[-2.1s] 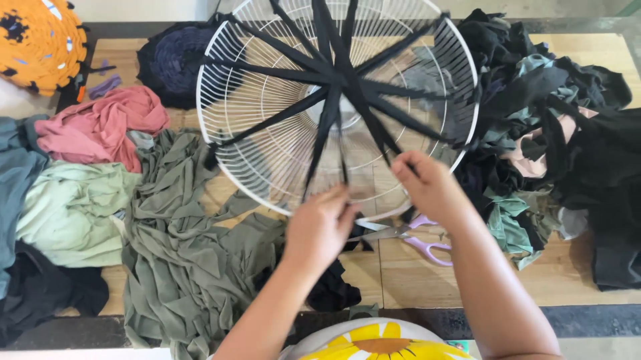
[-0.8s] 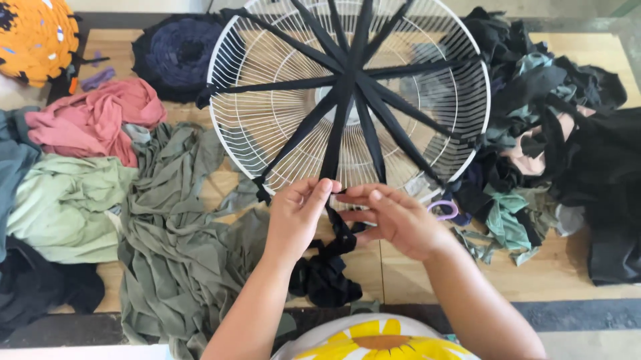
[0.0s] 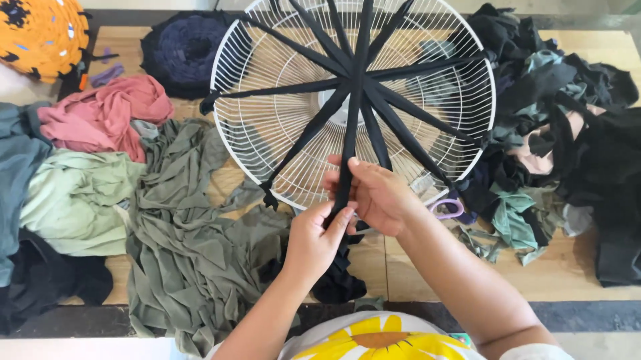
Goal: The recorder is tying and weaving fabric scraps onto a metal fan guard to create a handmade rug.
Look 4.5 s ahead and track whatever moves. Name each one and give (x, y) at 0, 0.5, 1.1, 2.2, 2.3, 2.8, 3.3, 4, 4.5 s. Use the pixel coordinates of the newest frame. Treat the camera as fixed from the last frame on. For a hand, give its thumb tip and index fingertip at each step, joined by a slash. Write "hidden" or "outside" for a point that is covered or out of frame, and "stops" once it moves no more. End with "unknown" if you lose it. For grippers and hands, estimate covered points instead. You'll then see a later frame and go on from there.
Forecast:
long black fabric strip: (349, 160) (374, 159) (361, 167) (369, 169) (365, 167) (360, 166) (357, 166) (345, 164) (347, 163)
left hand: (352, 212)/(355, 207) (341, 229)/(345, 216) (345, 212)/(354, 195) (354, 212)/(356, 202) (353, 212)/(354, 202) (352, 216)/(362, 194) (354, 218)/(364, 202) (345, 214)/(349, 195) (345, 212)/(344, 193)
right hand: (357, 159)/(334, 160) (381, 178)/(366, 186) (361, 218)/(351, 231) (371, 223)/(366, 237) (364, 226)/(360, 239) (359, 217)/(354, 228) (360, 232)/(367, 223) (355, 209)/(342, 201) (362, 193)/(363, 195)

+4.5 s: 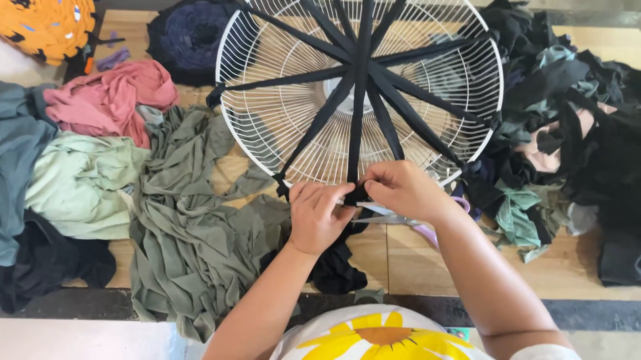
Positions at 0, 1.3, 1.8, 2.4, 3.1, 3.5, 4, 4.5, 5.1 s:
long black fabric strip: (354, 158) (353, 162) (351, 157) (347, 169) (357, 164) (357, 164) (354, 161) (357, 163) (354, 170)
left hand: (351, 208)/(350, 188) (353, 201)/(341, 176) (351, 205)/(341, 184) (350, 200)/(349, 187) (350, 202)/(347, 197) (357, 204)/(347, 202) (353, 197)/(348, 195) (355, 199)/(351, 197) (365, 157)/(347, 111)
right hand: (368, 189)/(368, 190) (367, 196)/(364, 190) (367, 188)/(356, 176) (342, 172)/(337, 158) (361, 208)/(367, 199) (365, 204)/(369, 198) (365, 205)/(372, 197) (366, 206)/(371, 204) (371, 222)/(373, 218)

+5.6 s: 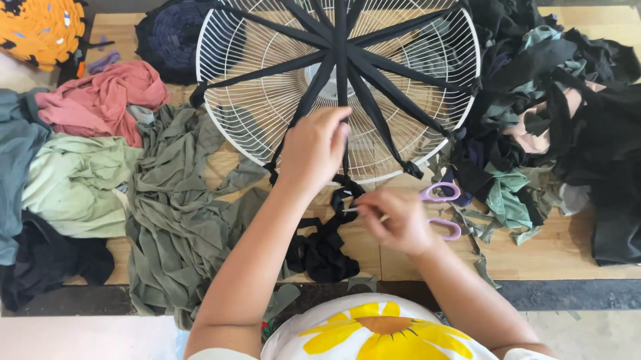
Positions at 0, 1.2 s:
left hand: (346, 129)/(347, 112) (333, 158)/(331, 161)
right hand: (363, 207)/(361, 198) (410, 155)/(449, 131)

